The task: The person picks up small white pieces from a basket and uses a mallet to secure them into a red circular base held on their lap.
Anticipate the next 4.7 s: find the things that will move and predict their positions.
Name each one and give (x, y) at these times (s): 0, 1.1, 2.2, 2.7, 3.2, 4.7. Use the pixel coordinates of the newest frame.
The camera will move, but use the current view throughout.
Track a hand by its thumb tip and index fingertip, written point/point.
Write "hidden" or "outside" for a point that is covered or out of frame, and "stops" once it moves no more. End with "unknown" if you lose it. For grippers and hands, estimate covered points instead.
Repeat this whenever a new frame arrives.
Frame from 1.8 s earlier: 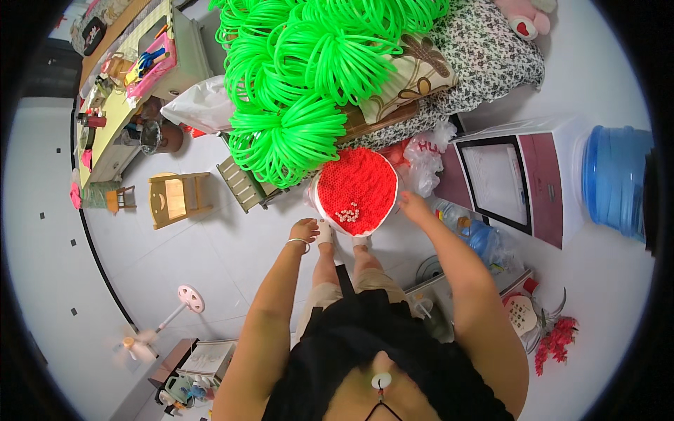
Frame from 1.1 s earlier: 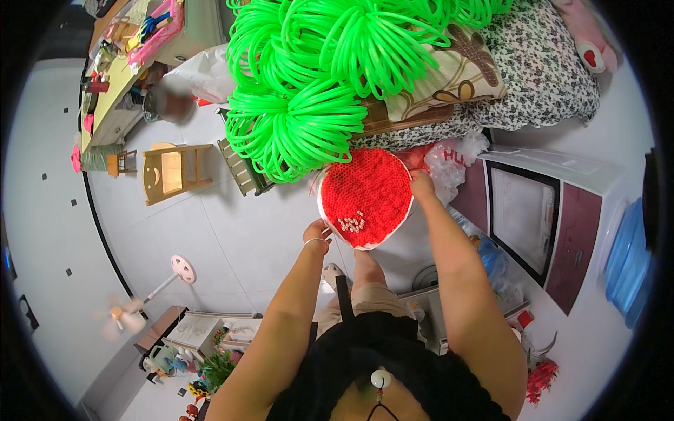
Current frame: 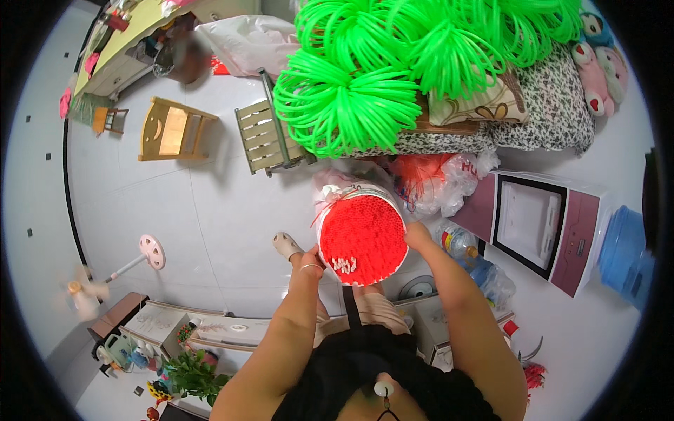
white sack of red tubes: (360, 234) (198, 256) (83, 179) (84, 131) (110, 113) (107, 112)
left hand: (316, 242)/(323, 242) (184, 276)/(190, 268) (74, 191)/(77, 187) (74, 136)/(78, 134) (105, 121)/(110, 121) (91, 153)/(93, 155)
right hand: (406, 233)/(405, 233) (223, 225)/(228, 228) (97, 161)/(99, 163) (100, 123)/(102, 124) (121, 108)/(123, 110) (110, 82)/(114, 81)

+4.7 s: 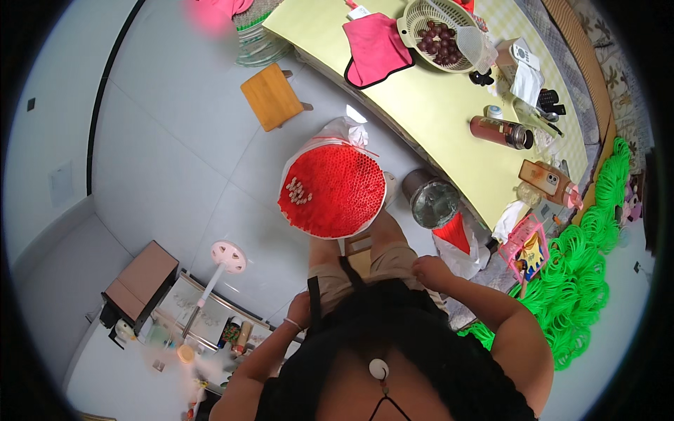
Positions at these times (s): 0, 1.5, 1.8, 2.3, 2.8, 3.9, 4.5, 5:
left hand: (319, 305)/(317, 301) (290, 239)/(295, 225) (288, 237)/(293, 223) (294, 236)/(287, 220) (351, 262)/(353, 260) (339, 278)/(343, 272) (331, 263)/(332, 259) (330, 244)/(328, 241)
right hand: (414, 280)/(414, 273) (459, 200)/(454, 194) (462, 201)/(454, 194) (455, 192)/(454, 183) (431, 268)/(430, 264) (425, 264)/(425, 260) (410, 255)/(413, 254) (508, 263)/(502, 256)

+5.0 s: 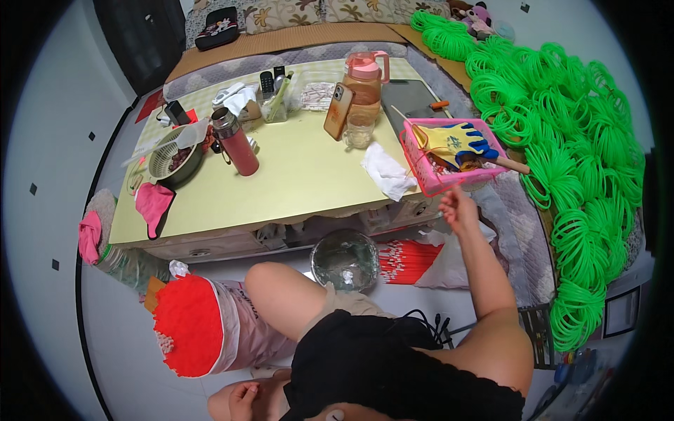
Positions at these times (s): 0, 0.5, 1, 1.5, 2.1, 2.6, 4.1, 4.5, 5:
pink plastic basket: (454, 154) (452, 154) (465, 137) (379, 149) (237, 245) (264, 230) (222, 285) (226, 281) (232, 277)
small wooden stool: (154, 294) (154, 294) (154, 294) (154, 294) (154, 294) (171, 296) (197, 351) (196, 391) (190, 410)
yellow and blue work gloves: (455, 143) (455, 143) (473, 132) (373, 150) (203, 266) (213, 261) (193, 302) (203, 295) (202, 297)
orange mallet with wooden handle: (501, 161) (501, 161) (516, 157) (426, 184) (194, 248) (214, 229) (184, 285) (192, 284) (190, 285)
bunch of thin red strips: hidden hidden hidden hidden (274, 265) hidden (265, 315) (271, 309) hidden
left hand: (254, 386)/(258, 385) (252, 386)/(255, 386) (260, 390)/(262, 390) (287, 384)/(287, 382) (160, 357)/(166, 356) (181, 318)/(196, 316) (199, 373)/(200, 372) (186, 397)/(193, 401) (215, 403)/(215, 408)
right hand: (455, 185)/(446, 194) (461, 167)/(458, 166) (479, 157)/(482, 156) (424, 165)/(417, 158) (271, 249)/(261, 244) (295, 245)/(284, 234) (247, 290)/(244, 286) (257, 285)/(251, 280) (255, 286)/(250, 276)

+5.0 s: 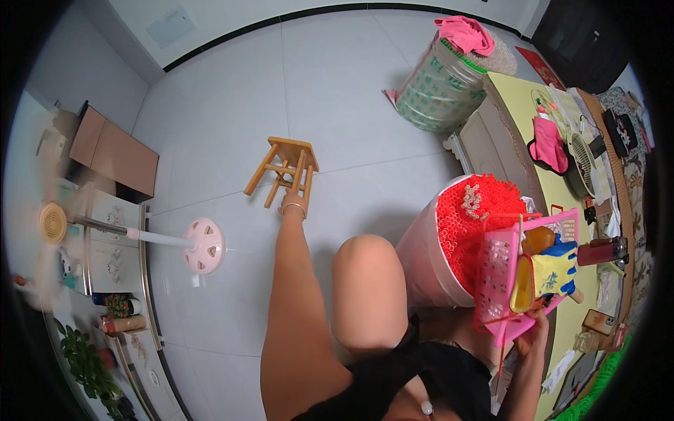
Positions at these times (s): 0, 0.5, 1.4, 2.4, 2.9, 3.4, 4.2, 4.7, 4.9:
pink plastic basket: (527, 274) (530, 281) (530, 272) (524, 270) (534, 286) (559, 291) (364, 235) (324, 219) (319, 219)
small wooden stool: (286, 166) (298, 219) (315, 207) (329, 226) (329, 226) (329, 226) hidden hidden hidden
yellow and blue work gloves: (546, 274) (546, 278) (547, 285) (550, 291) (556, 311) (579, 313) (345, 215) (322, 215) (318, 215)
orange mallet with wooden handle: (544, 247) (548, 256) (549, 247) (548, 267) (560, 290) (575, 273) (434, 188) (354, 191) (351, 189)
bunch of thin red strips: hidden hidden (512, 323) (484, 313) (492, 334) (505, 345) (379, 329) (335, 263) (329, 268)
small yellow and black tool: hidden hidden hidden (525, 296) (534, 314) (554, 306) (405, 230) (346, 221) (342, 223)
left hand: (301, 198)/(292, 195) (301, 247)/(292, 247) (299, 212)/(296, 206) (446, 205)/(431, 175) (453, 245)/(448, 214) (464, 279)/(463, 239) (272, 261)/(282, 227) (292, 252)/(296, 242) (290, 255)/(294, 248)
right hand: (531, 310)/(527, 293) (533, 316)/(532, 299) (528, 310)/(526, 299) (517, 308)/(521, 288) (525, 322)/(525, 307) (545, 320)/(541, 302) (377, 231)/(369, 234) (466, 266)/(460, 254) (478, 279)/(470, 266)

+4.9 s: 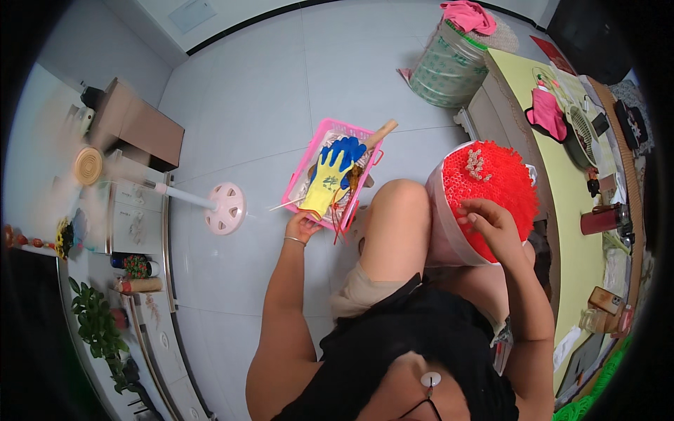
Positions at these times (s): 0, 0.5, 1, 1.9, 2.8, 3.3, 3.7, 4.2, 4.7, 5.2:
yellow and blue work gloves: (331, 173) (337, 166) (309, 171) (560, 303) (560, 382) stops
bunch of thin red strips: (339, 218) (343, 222) (343, 222) (343, 222) (343, 222) (341, 226) (321, 213) (533, 261) (562, 324) hidden
left hand: (305, 211)/(308, 206) (330, 170)/(313, 155) (314, 161)/(304, 145) (497, 251)/(513, 209) (319, 188)/(309, 193) (339, 206)/(327, 204) (320, 191)/(317, 194) (473, 235)/(472, 234) (478, 273)/(495, 256) (428, 224)/(442, 208)
right hand: (471, 215)/(464, 204) (462, 246)/(459, 229) (480, 264)/(478, 249) (569, 314)/(585, 300) (583, 328)/(588, 324) (565, 271)/(568, 259) (544, 271)/(546, 258) (481, 251)/(479, 217) (579, 322)/(584, 313) (581, 348)/(591, 344)

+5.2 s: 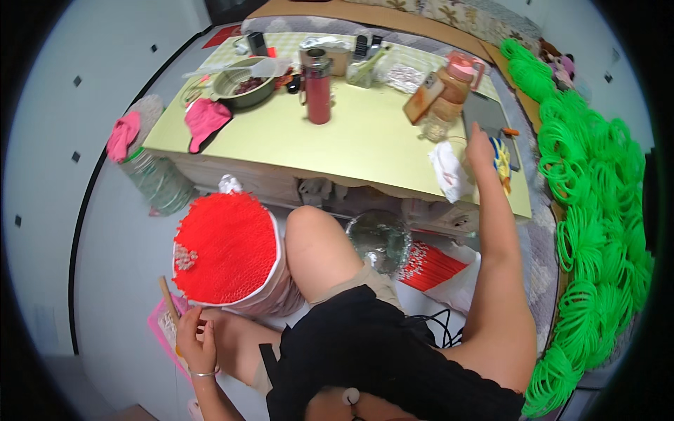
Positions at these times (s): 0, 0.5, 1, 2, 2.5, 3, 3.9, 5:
orange mallet with wooden handle: (171, 305) (171, 305) (171, 305) (171, 305) (171, 305) (171, 305) (172, 322) (256, 176)
small yellow and black tool: (186, 331) (186, 331) (186, 331) (153, 315) (253, 172) (304, 119) (267, 139) (267, 139)
left hand: (209, 324)/(199, 308) (202, 343)/(192, 334) (196, 356)/(192, 353) (159, 320)/(160, 321) (192, 285)/(176, 268) (181, 331)/(177, 326) (176, 325)/(165, 317) (132, 302)/(119, 290)
right hand: (474, 141)/(476, 124) (330, 182)/(322, 167) (236, 228)/(223, 201) (218, 262)/(188, 238) (252, 170)/(258, 160) (301, 128)/(302, 130) (248, 238)/(243, 218) (289, 234)/(282, 216)

